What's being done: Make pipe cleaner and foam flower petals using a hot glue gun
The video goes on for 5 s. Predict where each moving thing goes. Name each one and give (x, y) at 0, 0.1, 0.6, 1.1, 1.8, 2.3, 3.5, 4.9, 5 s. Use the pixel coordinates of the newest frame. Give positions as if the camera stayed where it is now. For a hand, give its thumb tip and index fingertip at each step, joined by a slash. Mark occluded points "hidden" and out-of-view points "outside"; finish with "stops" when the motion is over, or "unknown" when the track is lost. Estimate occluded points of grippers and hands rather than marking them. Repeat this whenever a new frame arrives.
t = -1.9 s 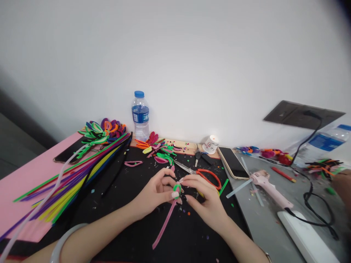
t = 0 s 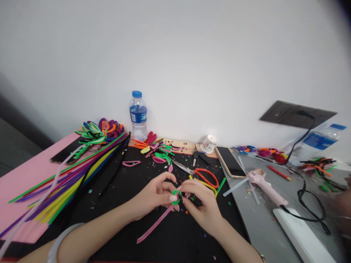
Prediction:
right hand: (185, 197)/(179, 192) (185, 198)/(179, 193) (185, 198)/(180, 193) (185, 197)/(180, 193) (187, 193)/(182, 187) (198, 178)/(194, 180) (190, 180)/(186, 180) (193, 179)/(191, 188) (193, 180)/(194, 190)

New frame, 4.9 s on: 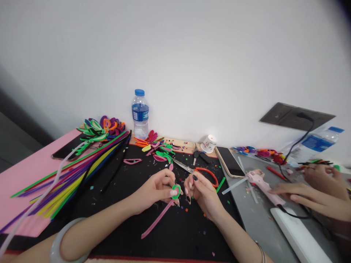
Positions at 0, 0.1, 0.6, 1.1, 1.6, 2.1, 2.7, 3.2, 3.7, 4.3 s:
right hand: (195, 178)/(193, 186) (195, 178)/(195, 188) (188, 185)/(196, 191) (192, 186)/(197, 190) (190, 187)/(193, 191) (190, 182)/(197, 199) (187, 188)/(194, 191) (194, 177)/(200, 193) (190, 183)/(195, 189) (193, 178)/(197, 190)

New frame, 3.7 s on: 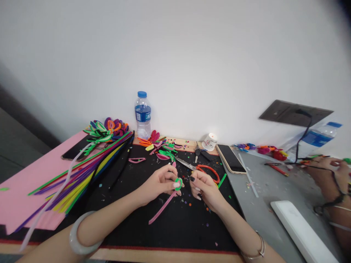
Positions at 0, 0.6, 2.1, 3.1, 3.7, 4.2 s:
pink and green pipe cleaner petal: (177, 188) (177, 188) (176, 184) (174, 178) (172, 173) (171, 173)
left hand: (180, 184)/(176, 177) (180, 185)/(176, 178) (178, 181)/(174, 174) (178, 174)/(172, 169) (175, 168)/(168, 166) (175, 169)/(168, 166)
right hand: (193, 178)/(197, 184) (195, 174)/(199, 185) (195, 177)/(200, 181) (192, 180)/(198, 183) (188, 185)/(192, 185) (183, 195)/(186, 194)

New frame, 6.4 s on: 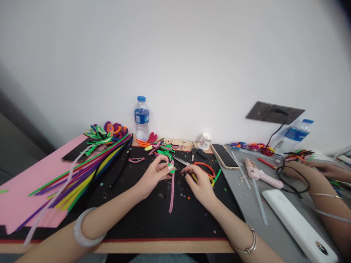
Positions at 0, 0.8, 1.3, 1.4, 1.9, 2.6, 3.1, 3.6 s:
pink and green pipe cleaner petal: (173, 175) (178, 176) (178, 173) (178, 171) (180, 176) (177, 176) stops
left hand: (173, 167)/(169, 163) (177, 170)/(173, 166) (179, 175)/(176, 164) (177, 175)/(176, 165) (179, 179)/(180, 170) (176, 183)/(181, 173) (173, 180)/(179, 171) (174, 179)/(176, 178)
right hand: (189, 175)/(185, 172) (178, 186)/(182, 186) (185, 179)/(182, 179) (184, 179)/(182, 179) (185, 175)/(184, 176) (185, 176)/(185, 179) (185, 178)/(184, 182) (183, 179)/(183, 185)

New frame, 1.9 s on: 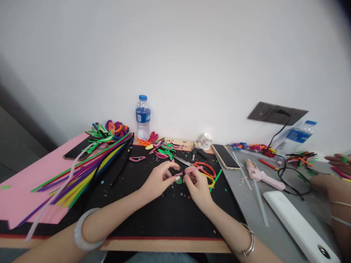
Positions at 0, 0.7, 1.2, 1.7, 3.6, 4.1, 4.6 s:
pink and green pipe cleaner petal: (180, 175) (177, 175) (177, 173) (177, 175) (172, 162) (170, 166) (169, 170)
pink hot glue gun: (261, 175) (261, 175) (261, 175) (261, 175) (250, 159) (211, 149) (203, 160)
left hand: (179, 178)/(180, 169) (176, 182)/(181, 173) (173, 179)/(179, 171) (174, 178)/(177, 177) (172, 167)/(173, 164) (173, 170)/(172, 169) (169, 174)/(175, 165)
right hand: (185, 174)/(184, 175) (186, 176)/(185, 179) (185, 178)/(184, 181) (183, 179)/(183, 184) (248, 166)/(252, 165) (208, 159)/(204, 150) (197, 166)/(199, 169)

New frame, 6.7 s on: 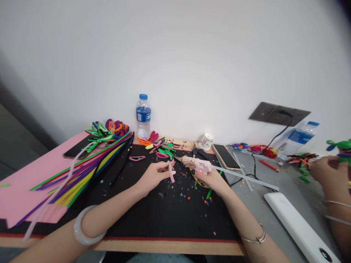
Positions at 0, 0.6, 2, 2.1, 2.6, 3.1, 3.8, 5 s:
left hand: (175, 172)/(176, 163) (175, 173)/(171, 169) stops

